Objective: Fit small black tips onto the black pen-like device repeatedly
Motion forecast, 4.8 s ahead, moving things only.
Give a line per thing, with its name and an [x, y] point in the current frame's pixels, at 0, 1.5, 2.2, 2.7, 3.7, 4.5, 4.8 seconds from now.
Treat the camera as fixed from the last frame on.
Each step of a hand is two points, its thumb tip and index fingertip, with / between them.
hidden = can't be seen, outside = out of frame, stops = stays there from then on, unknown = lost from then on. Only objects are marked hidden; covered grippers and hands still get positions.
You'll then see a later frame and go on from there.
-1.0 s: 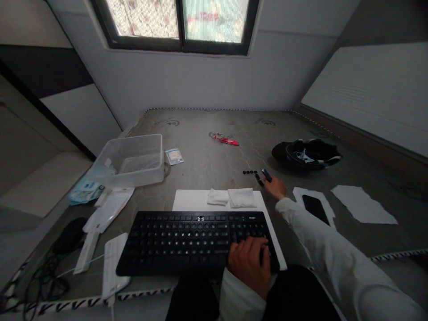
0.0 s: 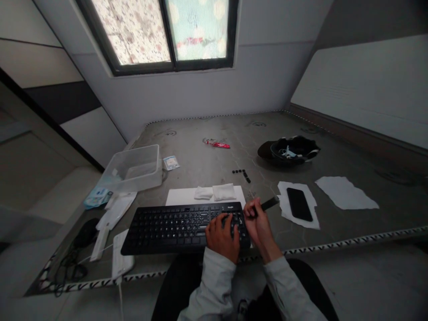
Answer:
black pen-like tool: [267, 205] [247, 202] [249, 214] [248, 222] [248, 213] [244, 214] [244, 213]
left hand: [233, 226]/[232, 215] [234, 225]/[233, 217] [232, 226]/[234, 218] [231, 223]/[233, 219] [228, 217]/[228, 211] stops
right hand: [258, 199]/[253, 209] [236, 199]/[235, 207] [235, 208]/[238, 221] [232, 213]/[237, 227] [237, 212]/[233, 208] [233, 217]/[231, 212] [233, 216]/[231, 212]

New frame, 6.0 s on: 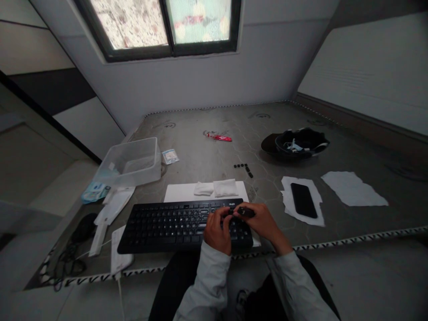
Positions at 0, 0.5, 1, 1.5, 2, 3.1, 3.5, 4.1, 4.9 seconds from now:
black pen-like tool: [245, 212] [245, 211] [240, 209] [254, 174] hidden [246, 165] [249, 162] [273, 178] [273, 204]
small black keycap: [231, 211] [229, 211] [226, 210] [245, 176] hidden [242, 169] stops
left hand: [228, 216]/[228, 210] [226, 216]/[227, 211] [224, 215]/[224, 211] [226, 217]/[228, 210] [227, 218]/[231, 212] [227, 218]/[231, 211] [228, 219]/[231, 212] [230, 222]/[233, 216] [246, 232]/[238, 220]
right hand: [236, 213]/[234, 213] [233, 211]/[232, 212] [228, 211]/[229, 212] [247, 177]/[250, 179] unknown

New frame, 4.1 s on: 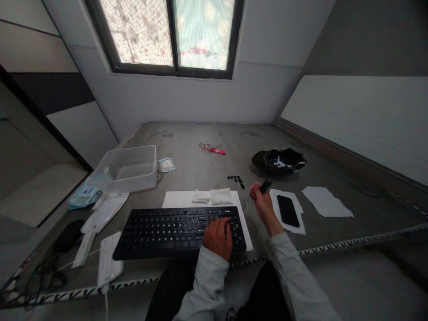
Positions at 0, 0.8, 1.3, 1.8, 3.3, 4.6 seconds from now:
black pen-like tool: [265, 187] [265, 209] [260, 209] [256, 209] [242, 216] [258, 226]
left hand: [227, 226]/[230, 221] [241, 236]/[234, 225] [241, 237]/[234, 225] [239, 237]/[234, 225] [232, 235]/[233, 225] [229, 229]/[230, 225]
right hand: [260, 187]/[255, 194] [256, 203]/[251, 212] [251, 204]/[248, 213] [247, 205]/[245, 215] [232, 211]/[232, 217] [242, 217]/[244, 231]

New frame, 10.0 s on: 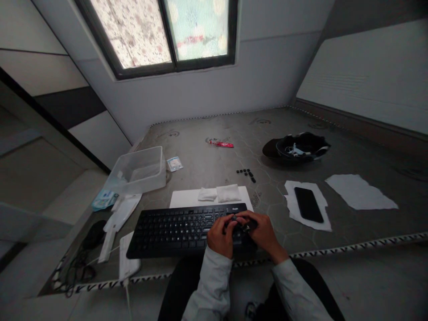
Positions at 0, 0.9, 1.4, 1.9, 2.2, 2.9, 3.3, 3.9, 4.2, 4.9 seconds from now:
black pen-like tool: [249, 226] [248, 225] [248, 225] [248, 224] [248, 223] [262, 213] [261, 190] [252, 173] stops
small black keycap: [234, 218] [233, 217] [232, 217] [233, 217] [234, 215] [246, 207] [251, 189] [248, 176] stops
left hand: [233, 221]/[234, 217] [232, 222]/[234, 217] [231, 221]/[231, 216] [230, 221]/[231, 215] [231, 221]/[233, 214] [234, 222]/[235, 215] [236, 225]/[240, 224] stops
right hand: [239, 219]/[235, 218] [237, 218]/[235, 217] [237, 219]/[233, 217] [237, 220]/[234, 216] [238, 219]/[235, 217] [249, 208]/[250, 208] [252, 190]/[257, 192] [248, 176]/[253, 176] stops

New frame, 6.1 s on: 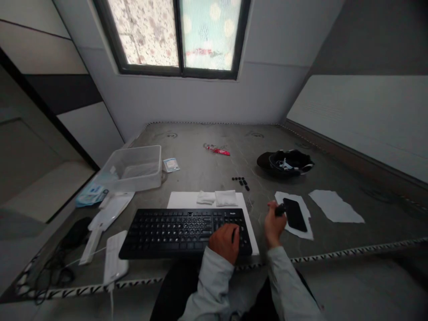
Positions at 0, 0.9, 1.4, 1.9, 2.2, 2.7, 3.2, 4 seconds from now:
black pen-like tool: [280, 210] [274, 222] [263, 221] [256, 219] [260, 232] [265, 239] [259, 235] [250, 231]
left hand: [237, 229]/[239, 228] [249, 249]/[241, 234] [248, 249]/[241, 235] [244, 245]/[240, 236] [242, 243]/[242, 235] [241, 240]/[242, 236] [235, 228]/[235, 224] [235, 226]/[236, 222]
right hand: [273, 198]/[267, 201] [263, 215]/[257, 224] [251, 215]/[247, 224] [245, 216]/[241, 223] [246, 223]/[243, 232] [248, 228]/[247, 240] unknown

